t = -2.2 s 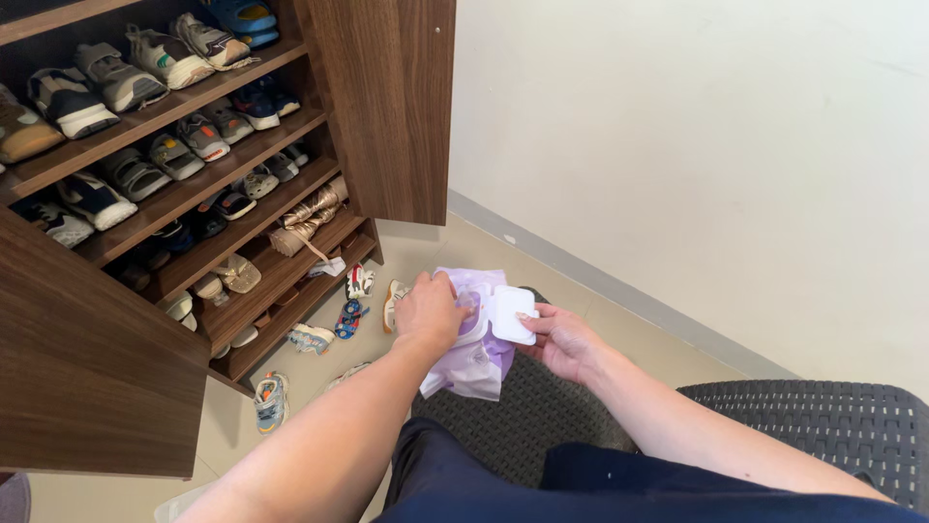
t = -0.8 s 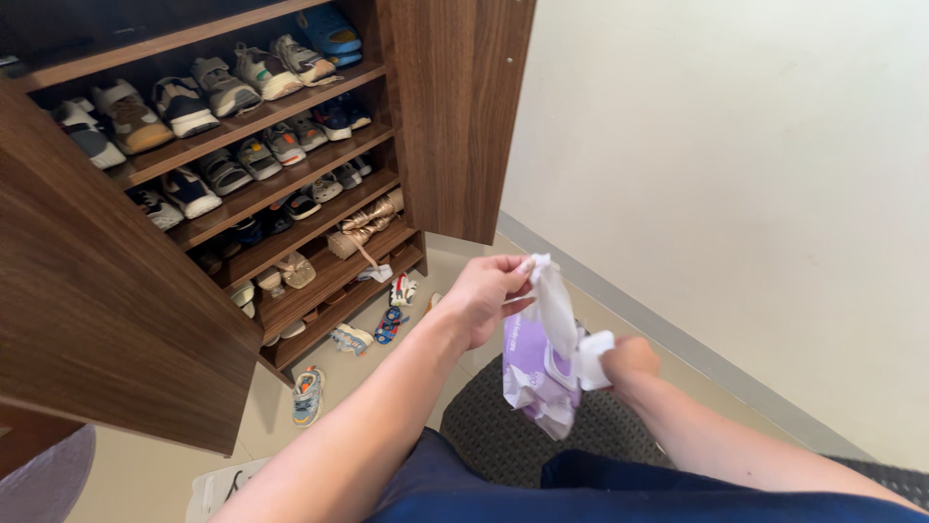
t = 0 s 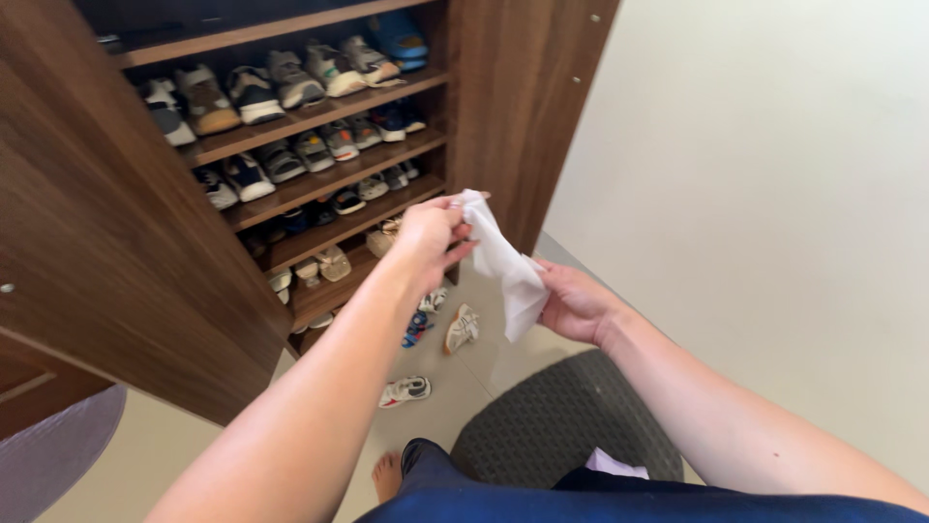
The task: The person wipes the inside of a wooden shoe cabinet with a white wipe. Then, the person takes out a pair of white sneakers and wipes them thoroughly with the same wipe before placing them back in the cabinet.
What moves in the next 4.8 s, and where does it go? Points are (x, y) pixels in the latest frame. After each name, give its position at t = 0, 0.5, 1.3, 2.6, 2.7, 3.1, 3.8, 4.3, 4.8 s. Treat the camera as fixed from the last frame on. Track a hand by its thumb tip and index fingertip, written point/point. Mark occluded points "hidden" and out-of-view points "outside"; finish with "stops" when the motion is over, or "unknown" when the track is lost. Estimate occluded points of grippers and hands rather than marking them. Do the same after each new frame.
white wipe: (504, 267) (373, 127) (380, 10) (329, 25) (325, 27) (296, 39) (253, 39) (264, 40) hidden
left hand: (465, 213)/(483, 195) (301, 114)/(310, 107) (247, 52)/(237, 49) (192, 63)/(184, 68) (191, 68)/(186, 71) (191, 69)/(184, 72) (186, 84)/(180, 79) (190, 85)/(190, 80) (192, 76)/(185, 58)
right hand: (525, 261)/(500, 254) (405, 100)/(387, 94) (372, 36)/(366, 22) (335, 38)/(322, 31) (327, 34)/(319, 30) (306, 50)/(298, 44) (227, 66)/(218, 62) (251, 64)/(241, 55) (258, 58)/(251, 61)

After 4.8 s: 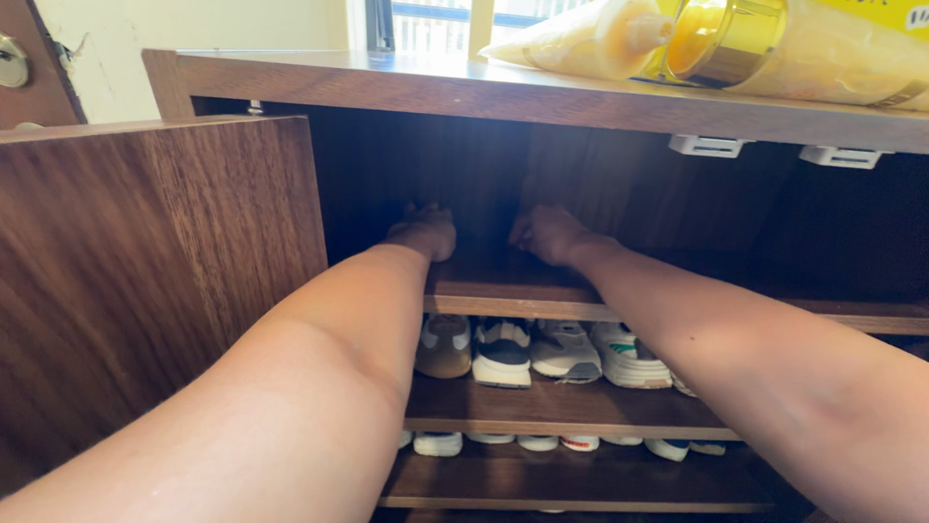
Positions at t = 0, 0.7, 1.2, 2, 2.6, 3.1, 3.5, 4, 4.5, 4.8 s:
white wipe: hidden hidden (497, 246) (832, 255) (760, 258) (696, 261) (596, 420) (587, 448) (872, 308) (834, 327)
blue pen with small orange wrapper: hidden hidden (468, 298) (596, 207) (502, 12) (472, 76) stops
left hand: (442, 239)/(445, 216) (454, 261)/(462, 255) (463, 316)/(471, 289) (590, 329)/(677, 236) (531, 16)/outside outside (586, 391)/(536, 336) (577, 338)/(570, 343) (671, 338)/(628, 312) (548, 368)/(505, 287)
right hand: (523, 241)/(513, 239) (557, 251)/(521, 240) (494, 284)/(474, 271) (726, 221)/(741, 209) (540, 78)/(561, 55) (615, 242)/(686, 219) (650, 313)/(644, 305) (778, 388)/(762, 390) outside/(876, 256) (747, 339)/(722, 316)

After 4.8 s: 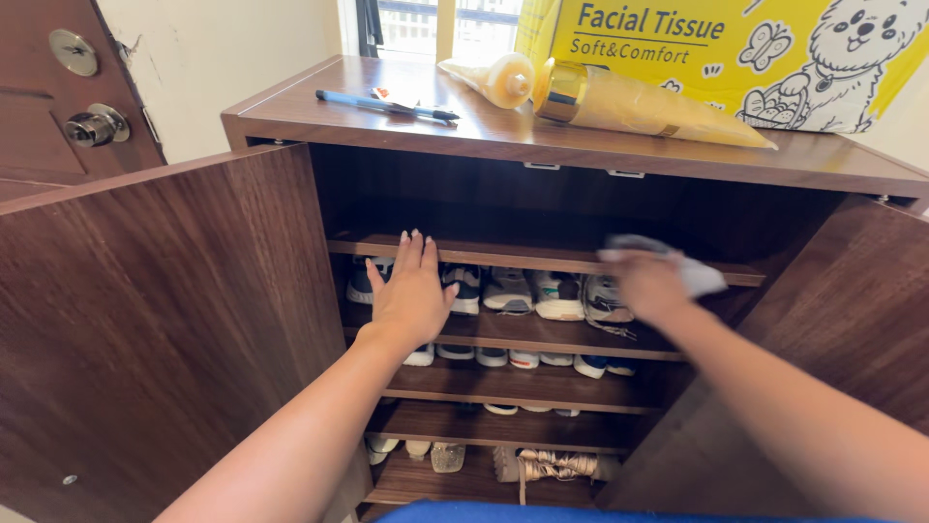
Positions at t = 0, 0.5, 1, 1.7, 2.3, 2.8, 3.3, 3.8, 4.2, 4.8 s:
white wipe: (675, 269) (699, 273) (573, 271) (704, 276) (668, 219) (567, 206) (520, 251) (577, 224) (491, 225) (412, 206)
left hand: (451, 288)/(427, 237) (438, 312)/(430, 241) (434, 310)/(431, 241) (432, 300)/(430, 240) (431, 281)/(437, 217) (427, 287)/(432, 220) (418, 298)/(431, 225) (396, 297)/(416, 224) (386, 306)/(369, 227) (352, 313)/(329, 239)
right hand: (617, 278)/(606, 262) (644, 261)/(653, 269) (528, 273)/(533, 248) (693, 242)/(695, 259) (644, 217)/(642, 218) (545, 211)/(557, 206) (494, 246)/(471, 233) (564, 237)/(583, 233) (497, 235)/(501, 226) (412, 212)/(415, 203)

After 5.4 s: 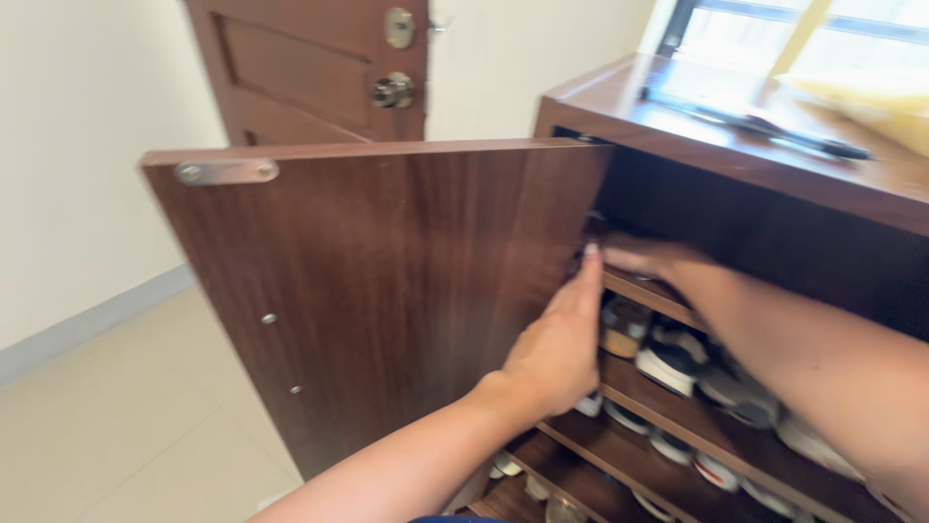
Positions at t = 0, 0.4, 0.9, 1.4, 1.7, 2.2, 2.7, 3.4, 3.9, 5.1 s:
white wipe: (598, 232) (605, 299) (756, 423) (765, 452) (793, 497) (771, 448) outside (743, 346) (706, 345) (617, 299)
left hand: (580, 356)/(580, 247) (588, 384)/(574, 290) (658, 373)/(661, 356) (708, 381)/(736, 382) (690, 390)/(714, 410) (748, 425)/(736, 408) (902, 478)/(905, 445) (663, 357)/(673, 358) (677, 361)/(685, 364) (627, 361)/(642, 358)
right hand: (588, 246)/(583, 259) (593, 271)/(576, 269) (853, 385)/(753, 350) (834, 457)/(790, 411) (843, 461)/(785, 413) (907, 428)/(874, 392) outside (743, 353)/(731, 315) (687, 333)/(691, 298) (627, 291)/(628, 282)

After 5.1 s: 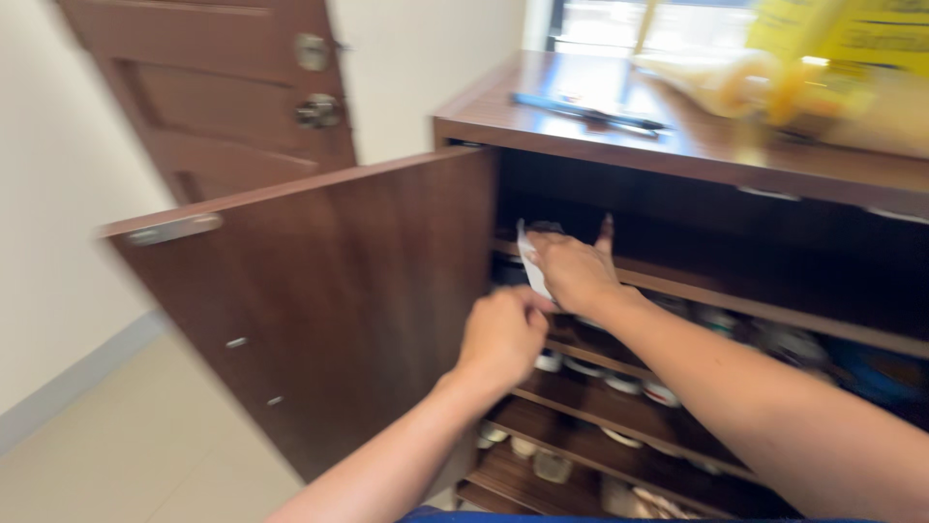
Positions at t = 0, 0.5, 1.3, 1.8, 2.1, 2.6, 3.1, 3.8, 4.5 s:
white wipe: (533, 264) outside hidden hidden hidden (752, 249) (700, 233) (539, 205) (531, 222)
left hand: (536, 311)/(549, 306) (690, 281)/(699, 284) (641, 245)/(615, 219) (627, 236)/(611, 208) (621, 248)/(609, 217) (599, 240)/(589, 207) (568, 238)/(551, 213) (523, 260)/(512, 227) (510, 268)/(498, 238)
right hand: (537, 256)/(540, 248) outside (895, 287)/outside (856, 255)/(881, 263) (810, 249)/(832, 258) (730, 232)/(725, 229) (683, 222)/(692, 228) (535, 200)/(540, 216) (525, 210)/(511, 205)

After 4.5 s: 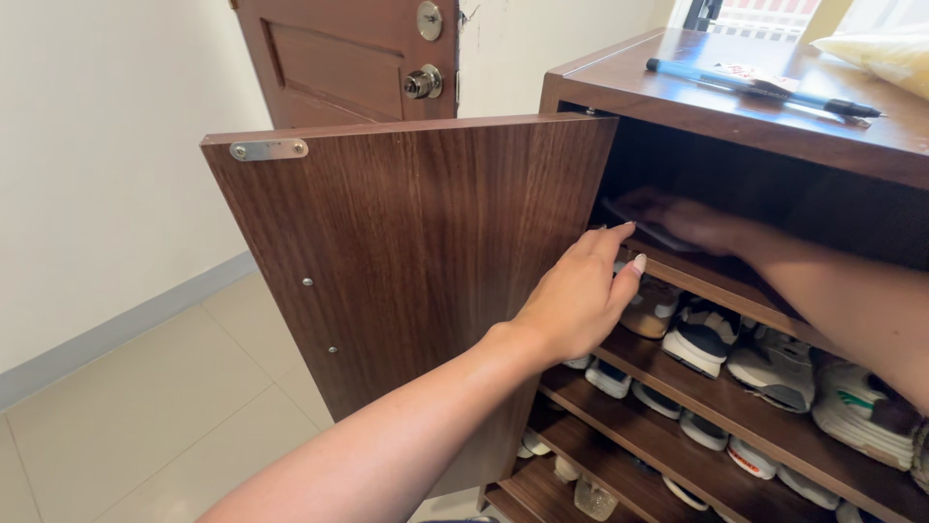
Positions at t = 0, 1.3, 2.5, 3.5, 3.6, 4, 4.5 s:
white wipe: (650, 228) (725, 294) outside outside outside outside outside
white and gray sneaker: (661, 311) (661, 311) (661, 311) (661, 311) (661, 311) (661, 311) (702, 335)
left hand: (637, 261)/(622, 222) (717, 303)/(698, 259) outside outside outside outside (694, 344)/(677, 337)
right hand: (647, 211)/(627, 203) (767, 327)/(718, 270) outside outside outside outside outside

